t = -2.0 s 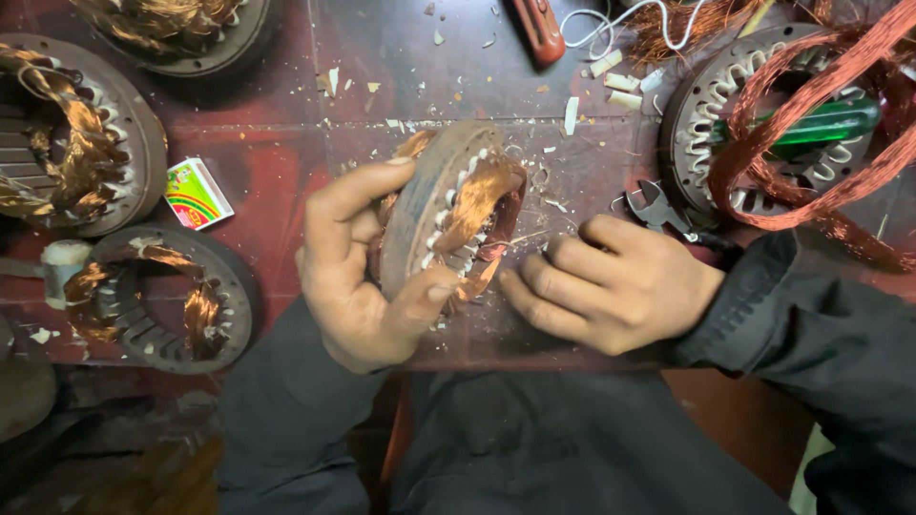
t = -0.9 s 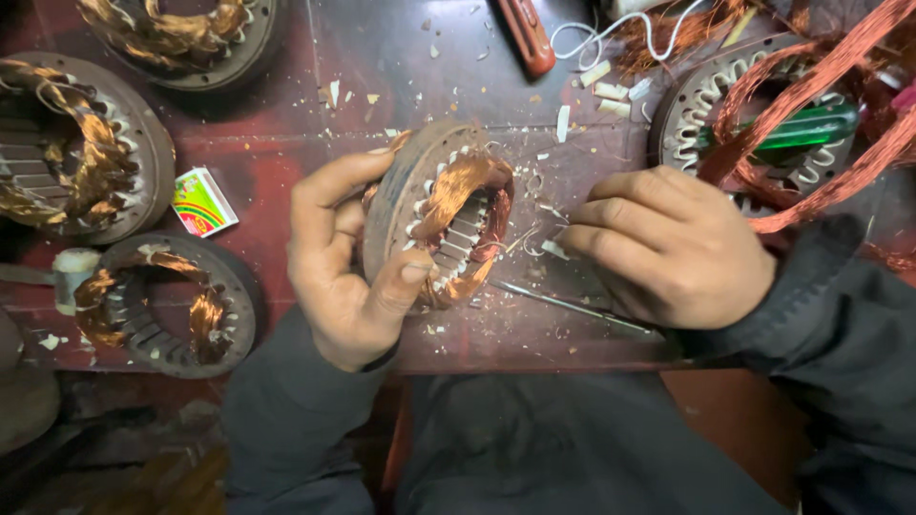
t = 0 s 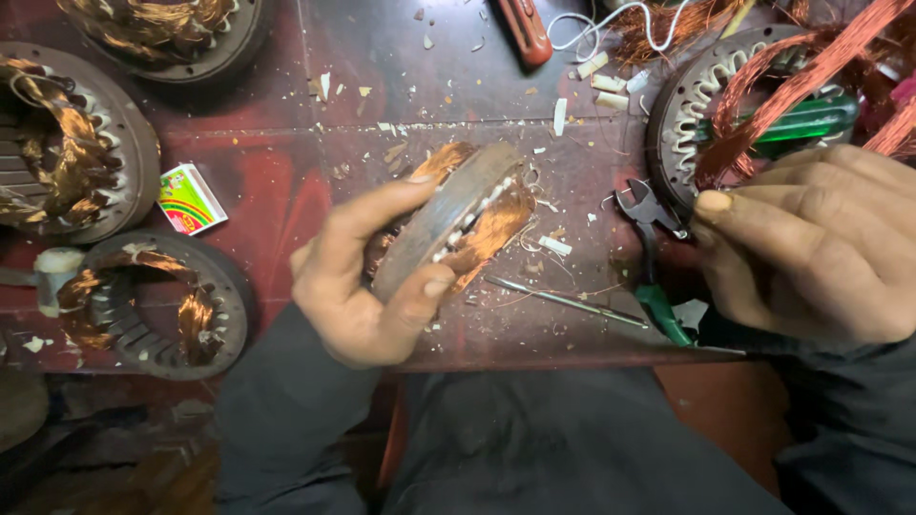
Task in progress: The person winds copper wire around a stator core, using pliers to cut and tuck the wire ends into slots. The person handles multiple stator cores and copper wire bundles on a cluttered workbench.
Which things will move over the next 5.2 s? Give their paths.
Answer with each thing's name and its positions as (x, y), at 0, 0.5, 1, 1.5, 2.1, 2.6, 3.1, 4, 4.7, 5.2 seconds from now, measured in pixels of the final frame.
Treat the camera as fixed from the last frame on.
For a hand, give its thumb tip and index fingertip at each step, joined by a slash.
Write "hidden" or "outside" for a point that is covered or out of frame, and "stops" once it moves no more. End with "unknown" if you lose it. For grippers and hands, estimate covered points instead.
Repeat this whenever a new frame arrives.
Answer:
stator core with copper windings: (452, 226) (465, 173) (436, 169) (439, 175) (451, 181) (463, 197) (466, 245) (452, 248) stops
left hand: (441, 266)/(400, 187) (470, 227)/(415, 107) (413, 217)/(370, 100) (456, 271)/(386, 114) (470, 283)/(395, 139) (484, 317)/(414, 164) (476, 338)/(429, 254) (476, 327)/(422, 251) (476, 321)/(421, 260) (473, 316)/(425, 257)
right hand: (699, 219)/(708, 193) (640, 228)/(613, 176) (617, 237)/(612, 202) (593, 244)/(586, 210) (568, 260)/(567, 221) (583, 270)/(546, 232) (507, 274)/(494, 235) (493, 267)/(478, 221) (504, 269)/(485, 219) (498, 261)/(479, 217)

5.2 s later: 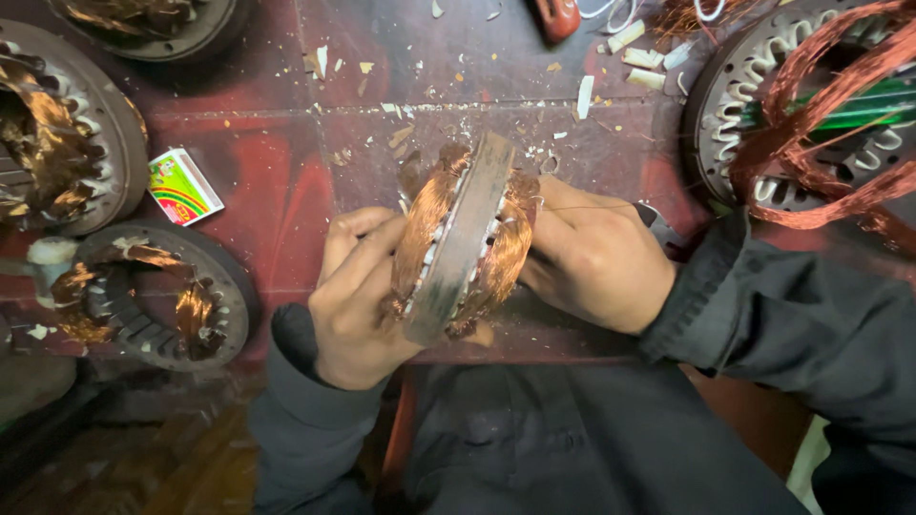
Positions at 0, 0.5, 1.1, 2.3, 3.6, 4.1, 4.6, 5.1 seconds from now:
stator core with copper windings: (464, 239) (469, 237) (475, 226) (480, 224) (484, 224) (470, 223) (474, 225) (477, 230)
green-handled cutting pliers: (664, 236) (670, 249) (677, 263) (652, 349) (573, 266) (557, 267) stops
left hand: (480, 311)/(428, 250) (499, 327)/(426, 260) (450, 382)/(360, 203) (466, 353)/(434, 248) (473, 355)/(419, 258) (460, 348)/(411, 241) (463, 351)/(422, 241) (468, 355)/(425, 253)
right hand: (507, 252)/(487, 206) (604, 289)/(594, 242) (662, 310)/(712, 278) (673, 398)/(677, 355) (596, 276)/(623, 242) (586, 309)/(615, 281) (582, 304)/(603, 284) (579, 310)/(591, 288)

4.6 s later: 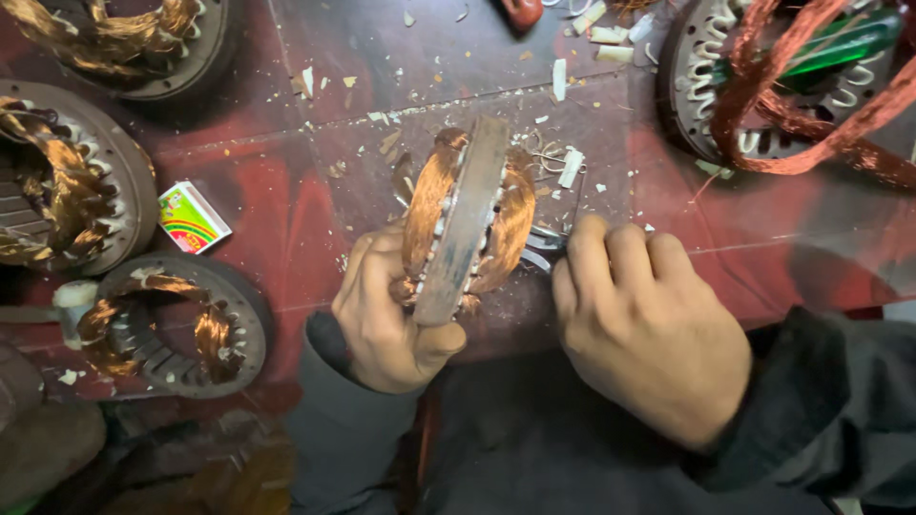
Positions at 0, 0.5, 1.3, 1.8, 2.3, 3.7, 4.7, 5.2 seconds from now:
stator core with copper windings: (465, 219) (469, 223) (474, 229) (481, 238) (476, 238) (471, 241) (464, 256) (458, 255)
green-handled cutting pliers: (551, 250) (555, 251) (559, 255) (562, 259) (562, 259) (551, 309) (563, 324) (563, 324)
left hand: (465, 342)/(418, 241) (470, 345)/(422, 253) (474, 362)/(425, 255) (492, 361)/(424, 280) (491, 364)/(419, 269) (482, 365)/(419, 273) (490, 365)/(421, 267) (483, 380)/(410, 275)
right hand: (583, 288)/(602, 266) (582, 295)/(591, 271) (586, 310)/(583, 283) (591, 316)/(587, 291) (585, 305)/(583, 275) (579, 359)/(562, 305) (489, 243)/(504, 197) (486, 237)/(514, 204)

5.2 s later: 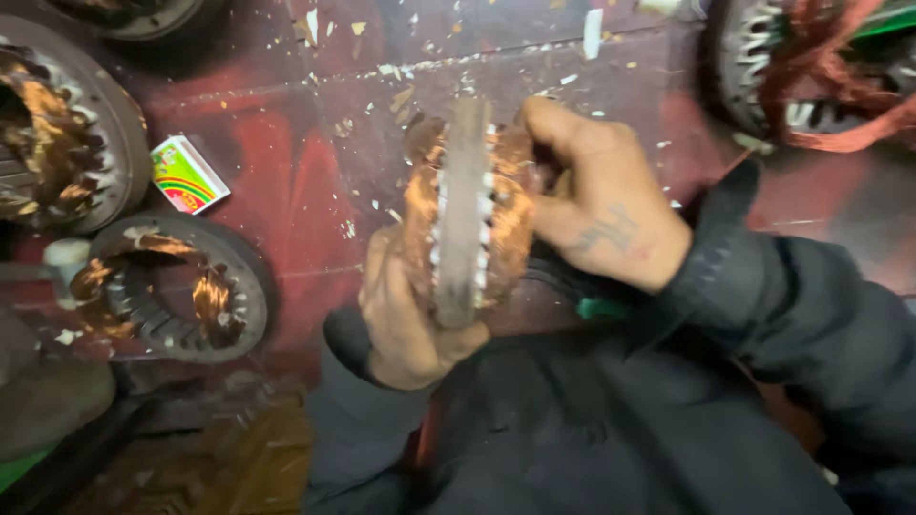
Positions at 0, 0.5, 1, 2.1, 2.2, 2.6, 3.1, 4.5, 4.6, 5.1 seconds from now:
stator core with copper windings: (465, 212) (440, 197) (472, 188) (476, 198) (475, 199) (483, 198) (482, 198) (500, 200) (508, 202) (480, 191)
green-handled cutting pliers: (572, 286) (572, 286) (577, 287) (591, 216) (590, 215) (585, 217) (584, 221) (591, 224) (594, 225) (647, 241)
left hand: (486, 338)/(416, 230) (460, 325)/(395, 207) (459, 297)/(418, 216) (491, 321)/(432, 229) (489, 320)/(431, 223) (483, 304)/(436, 215) (481, 305)/(439, 225) (512, 322)/(448, 231) (514, 322)/(450, 234) (500, 316)/(426, 213)
right hand: (495, 194)/(525, 162) (574, 273)/(593, 240) (590, 338)/(613, 301) (607, 249)/(603, 212) (610, 252)/(604, 209) (605, 259)/(603, 211) (609, 268)/(609, 235) (617, 268)/(607, 241) (627, 274)/(617, 245) (684, 282)/(669, 236)

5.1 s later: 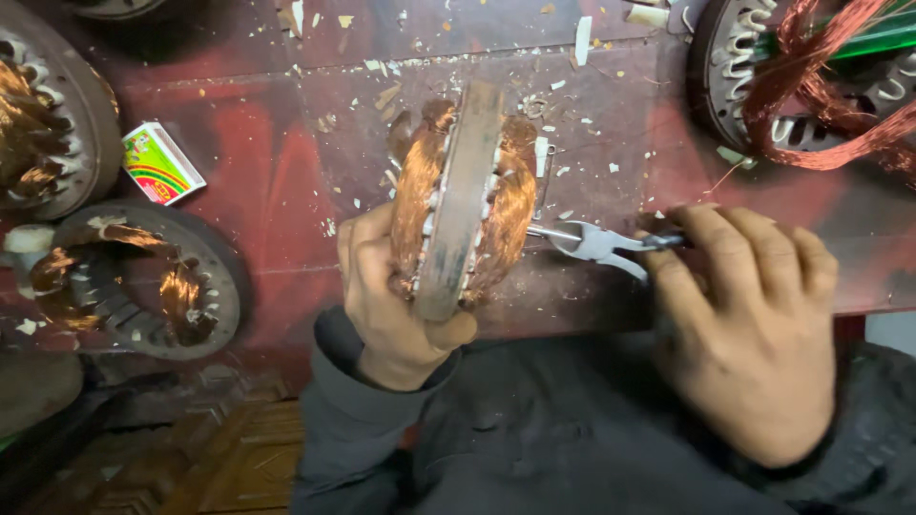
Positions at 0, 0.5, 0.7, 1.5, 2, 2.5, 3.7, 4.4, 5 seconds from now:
stator core with copper windings: (462, 200) (476, 208) (469, 209) (473, 206) (473, 199) (486, 189) (465, 198) (466, 193) (479, 187)
green-handled cutting pliers: (633, 252) (574, 227) (571, 223) (569, 217) (571, 219) (570, 215) (562, 229) (564, 214) (566, 212)
left hand: (483, 331)/(406, 222) (487, 342)/(423, 235) (483, 339)/(420, 225) (475, 343)/(417, 230) (516, 304)/(392, 205) (469, 266)/(511, 188) (419, 218)/(460, 166) (455, 236)/(496, 179) (477, 243)/(507, 187)
right hand: (669, 290)/(654, 245) (604, 271)/(592, 223) (599, 259)/(594, 220) (598, 231)/(616, 208) (605, 246)/(613, 212) (597, 255)/(595, 224) (584, 252)/(588, 219) (594, 221)/(609, 188) (599, 256)/(595, 224)

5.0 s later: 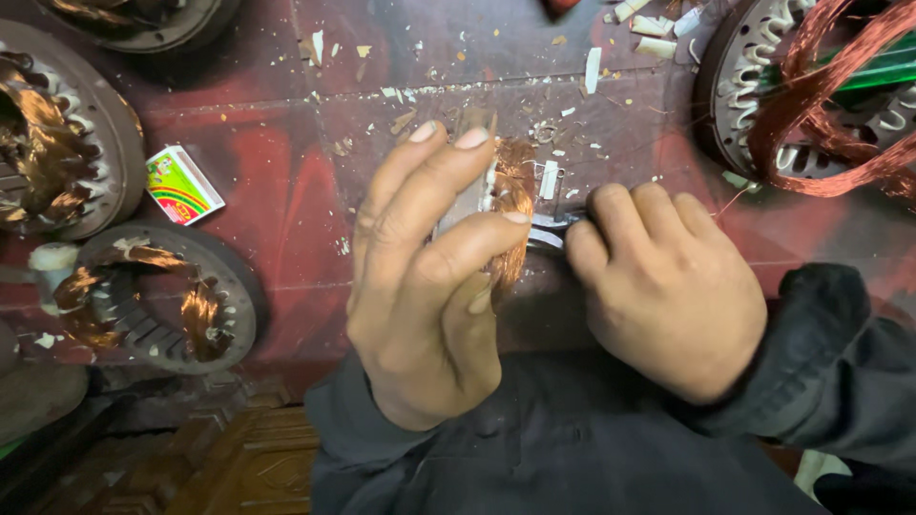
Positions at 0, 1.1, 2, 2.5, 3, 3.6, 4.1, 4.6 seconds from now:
stator core with copper windings: (479, 207) (476, 204) (435, 192) (446, 211) (489, 210) (457, 212) (459, 185) (470, 207)
green-handled cutting pliers: (563, 229) (549, 285) (552, 300) stops
left hand: (476, 260)/(505, 207) (475, 259)/(501, 211) (388, 256)/(446, 210) (420, 257)/(463, 218) (485, 270)/(509, 228) (448, 266)/(479, 218) (417, 218)/(461, 178) (469, 260)/(499, 209)
right hand: (593, 271)/(591, 240) (594, 337)/(569, 282) (555, 252)/(488, 218) (507, 246)/(511, 223) (511, 265)/(531, 248) (554, 246)/(567, 235) (523, 246)/(498, 206) (506, 237)/(529, 210)

